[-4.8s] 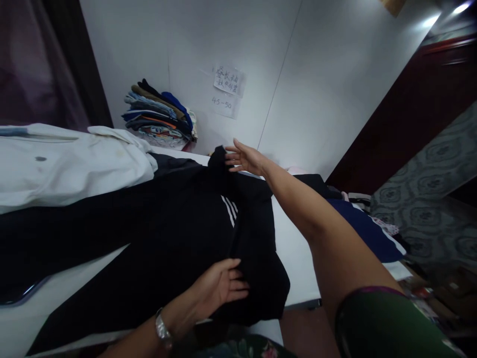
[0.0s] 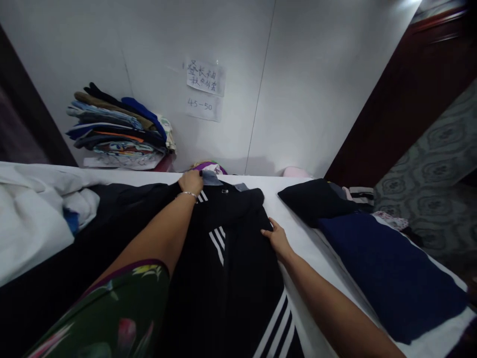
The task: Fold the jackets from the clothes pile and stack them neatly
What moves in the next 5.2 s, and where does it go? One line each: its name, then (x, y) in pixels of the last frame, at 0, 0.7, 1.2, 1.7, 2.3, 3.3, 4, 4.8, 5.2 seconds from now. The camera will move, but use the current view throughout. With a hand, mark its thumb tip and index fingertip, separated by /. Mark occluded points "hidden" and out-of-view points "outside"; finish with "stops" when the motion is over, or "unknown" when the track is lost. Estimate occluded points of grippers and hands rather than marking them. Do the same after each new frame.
black jacket with white stripes and gray collar: (220, 271) (209, 288) (202, 298) (202, 297) (205, 293) (208, 294) (210, 285) (209, 285) (205, 289)
left hand: (203, 182)/(200, 182) (197, 217)/(189, 213) (173, 199)/(168, 198) (179, 195)/(179, 189) (219, 316)/(218, 288) outside/(255, 351) (268, 324)/(263, 289) (265, 339)/(261, 293) (270, 337)/(261, 293)
right hand: (261, 232)/(267, 217) (270, 267)/(276, 245) outside/(289, 307) (246, 324)/(241, 289) (261, 250)/(263, 239) (250, 192)/(252, 186) (249, 201)/(254, 190) (240, 207)/(245, 195) (236, 209)/(241, 202)

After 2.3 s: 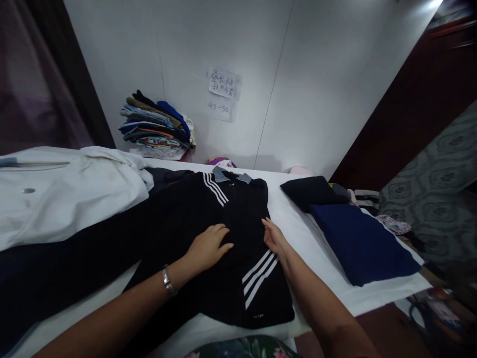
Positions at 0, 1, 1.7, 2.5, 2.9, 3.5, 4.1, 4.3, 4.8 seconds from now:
left hand: (232, 246)/(231, 234) (247, 287)/(253, 268) (263, 257)/(261, 241) (260, 272)/(259, 248) (263, 270)/(260, 247) (266, 267)/(260, 246) (246, 273)/(245, 257) (250, 293)/(251, 278) (248, 319)/(248, 303)
right hand: (262, 220)/(264, 214) (257, 180)/(259, 176) (255, 188)/(260, 180) (247, 191)/(252, 183) (244, 193)/(249, 189) (248, 223)/(249, 213) (266, 268)/(262, 248) (275, 304)/(267, 279) (271, 314)/(260, 298)

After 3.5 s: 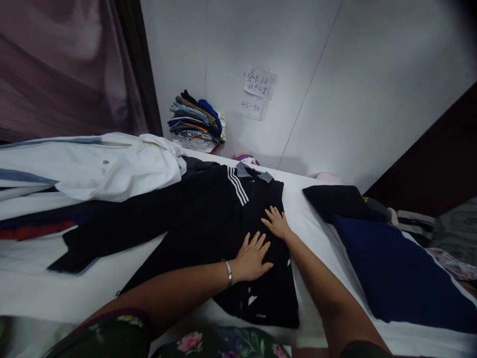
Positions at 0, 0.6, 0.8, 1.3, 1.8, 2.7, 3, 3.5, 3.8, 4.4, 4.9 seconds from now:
black jacket with white stripes and gray collar: (233, 231) (234, 230) (236, 231) (236, 234) (236, 232) (226, 239) (227, 240) (227, 242) (218, 249) (218, 253) (218, 247)
left hand: (273, 267)/(270, 245) (253, 267)/(254, 252) (254, 287)/(257, 272) (248, 310)/(251, 296) (255, 252)/(254, 244) (167, 202)/(164, 194) (137, 212)/(128, 209) (129, 167)/(119, 172) (200, 135)/(194, 141) (184, 215)/(178, 214) (175, 219)/(174, 221)
right hand: (262, 220)/(265, 211) (274, 268)/(272, 247) (277, 305)/(273, 278) (271, 314)/(263, 294) (276, 224)/(276, 215) (258, 199)/(262, 194) (257, 206)/(262, 198) (250, 202)/(253, 196) (224, 179)/(226, 165) (223, 128)/(214, 135) (211, 91)/(201, 100)

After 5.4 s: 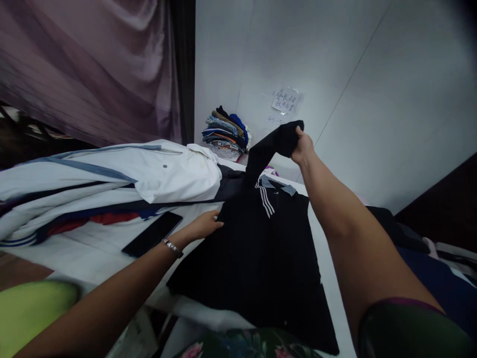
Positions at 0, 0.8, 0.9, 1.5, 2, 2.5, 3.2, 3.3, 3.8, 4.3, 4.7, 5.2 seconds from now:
black jacket with white stripes and gray collar: (261, 251) (285, 249) (285, 251) (291, 249) (287, 247) (288, 254) (286, 253) (287, 252) (281, 241) (282, 226) (280, 229) (280, 231)
left hand: (223, 223)/(221, 222) (260, 266)/(255, 253) (253, 266)/(249, 258) (297, 297)/(294, 270) (234, 317)/(249, 284) (238, 312)/(250, 303) (234, 333)/(230, 332) (243, 285)/(234, 291) (262, 198)/(259, 199) unknown
right hand: (295, 124)/(285, 128) (355, 175)/(348, 178) (354, 176)/(348, 178) (362, 179)/(360, 181) (333, 236)/(334, 228) (279, 302)/(268, 280) (273, 303)/(262, 279) (274, 281)/(265, 261) (259, 258)/(259, 240) (258, 264)/(255, 241) (257, 267)/(255, 241) (259, 261)/(256, 240)

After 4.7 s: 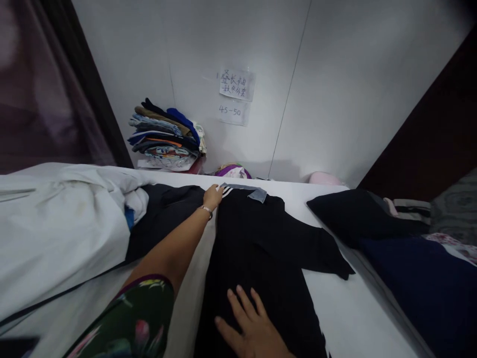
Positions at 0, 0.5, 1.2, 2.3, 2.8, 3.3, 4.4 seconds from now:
black jacket with white stripes and gray collar: (255, 266) (255, 271) (256, 291) (258, 308) (257, 295) (257, 312) (259, 341)
left hand: (226, 188)/(221, 187) (244, 207)/(238, 199) (245, 239)/(240, 224) (251, 325)/(246, 288) (251, 333)/(248, 293) (250, 332)/(249, 296) (216, 295)/(213, 270)
right hand: outside/(213, 320) outside/(215, 318) outside/(220, 314) (304, 269)/(298, 254) (336, 262)/(334, 252) unknown

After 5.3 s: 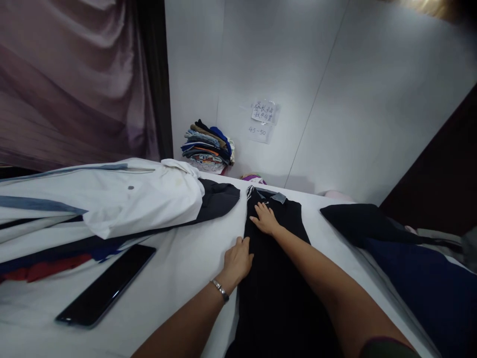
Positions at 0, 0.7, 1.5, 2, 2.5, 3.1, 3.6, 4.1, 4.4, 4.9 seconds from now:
black jacket with white stripes and gray collar: (277, 259) (276, 256) (278, 263) (283, 263) (282, 264) (284, 273) (267, 273) (253, 272) (253, 266) (254, 266)
left hand: (250, 255)/(249, 241) (251, 255)/(251, 247) (254, 253)/(252, 245) (255, 252)/(252, 244) (255, 262)/(243, 243) (258, 287)/(256, 264) unknown
right hand: (251, 217)/(253, 206) (247, 208)/(251, 204) (265, 252)/(265, 237) (280, 320)/(270, 285) (315, 297)/(308, 273) (323, 298)/(321, 269) (311, 278)/(304, 265) (298, 215)/(298, 218) (291, 215)/(291, 210) (294, 216)/(298, 211)

